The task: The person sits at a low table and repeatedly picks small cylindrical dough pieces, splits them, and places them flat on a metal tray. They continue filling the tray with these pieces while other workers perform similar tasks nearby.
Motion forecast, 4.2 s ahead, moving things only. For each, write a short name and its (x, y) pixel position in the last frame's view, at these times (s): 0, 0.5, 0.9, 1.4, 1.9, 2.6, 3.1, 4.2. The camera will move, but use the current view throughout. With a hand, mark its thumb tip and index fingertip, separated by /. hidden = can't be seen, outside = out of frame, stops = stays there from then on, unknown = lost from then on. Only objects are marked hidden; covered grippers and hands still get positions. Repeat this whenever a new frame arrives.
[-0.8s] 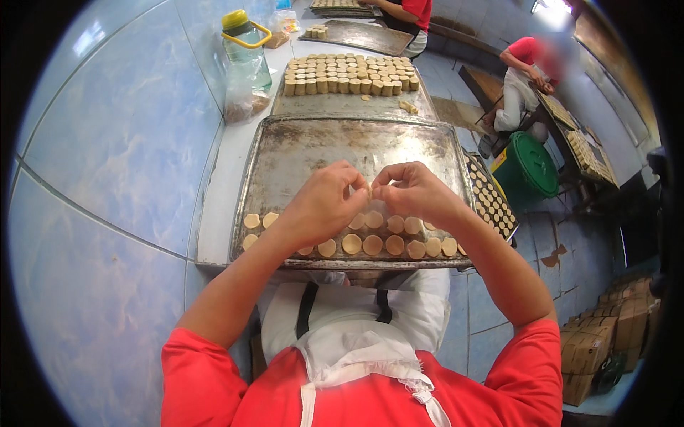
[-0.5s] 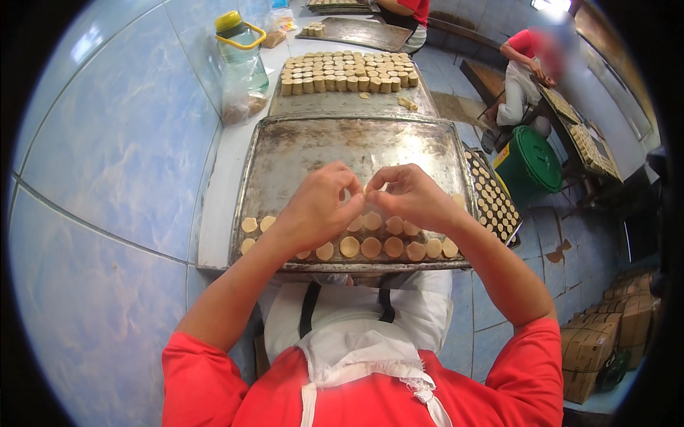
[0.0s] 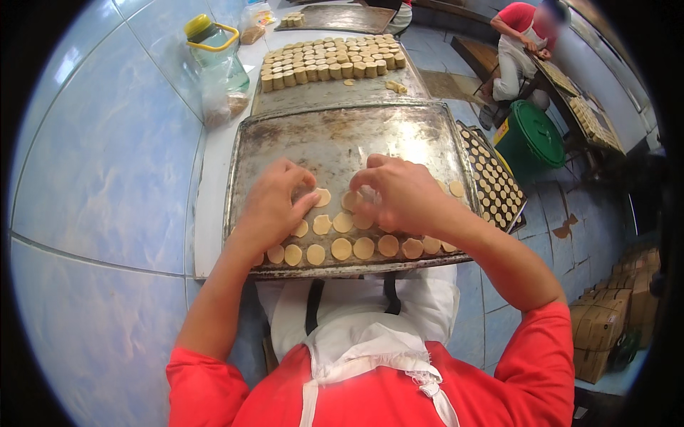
stack of sliced dough rounds: hidden (387, 176) (352, 172) (346, 179) (318, 182) (294, 185) (279, 187) (279, 171)
flat dough round: (322, 197) (296, 208) (296, 208) (296, 208) hidden hidden hidden hidden
left hand: (315, 195)/(311, 186) (324, 204)/(318, 189) (333, 181)/(329, 181) (299, 192)/(293, 193) (308, 182)/(304, 186) (274, 196)/(272, 200) (251, 198)/(247, 204) (256, 172)/(256, 180)
right hand: (364, 203)/(359, 192) (362, 193)/(362, 179) (341, 179)/(338, 164) (337, 183)/(337, 170) (311, 183)/(315, 181) (285, 194)/(287, 188) (268, 189)/(271, 180) (271, 174)/(271, 167)

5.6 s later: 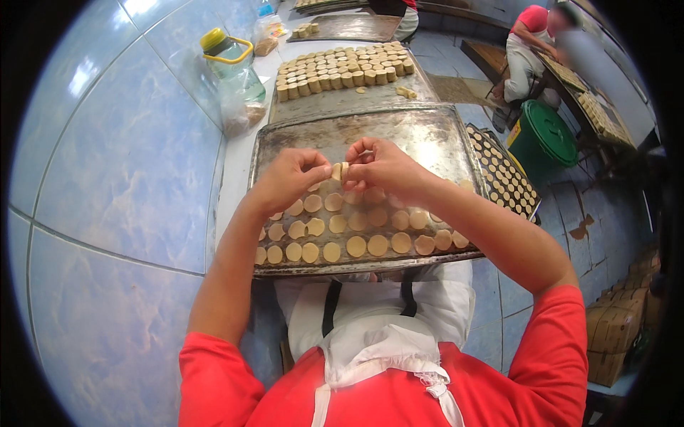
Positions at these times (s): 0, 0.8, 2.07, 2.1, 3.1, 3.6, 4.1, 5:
stack of sliced dough rounds: (342, 171) (365, 167) hidden hidden hidden hidden hidden hidden
stack of sliced dough rounds: hidden hidden hidden hidden hidden (402, 70) (399, 78) (387, 81)
left hand: (333, 173)/(323, 179) (355, 168)/(348, 168) (345, 179)/(342, 175) (345, 181)/(342, 177) (231, 210)/(232, 211) (246, 221)/(246, 219) (246, 225)/(246, 224) (251, 187)/(255, 184)
right hand: (340, 171)/(345, 164) (370, 163)/(369, 170) (399, 174)/(400, 169) (398, 173)/(398, 167) (288, 164)/(283, 163) (398, 79)/(400, 62) (397, 87)/(398, 72) (378, 81)/(382, 78)

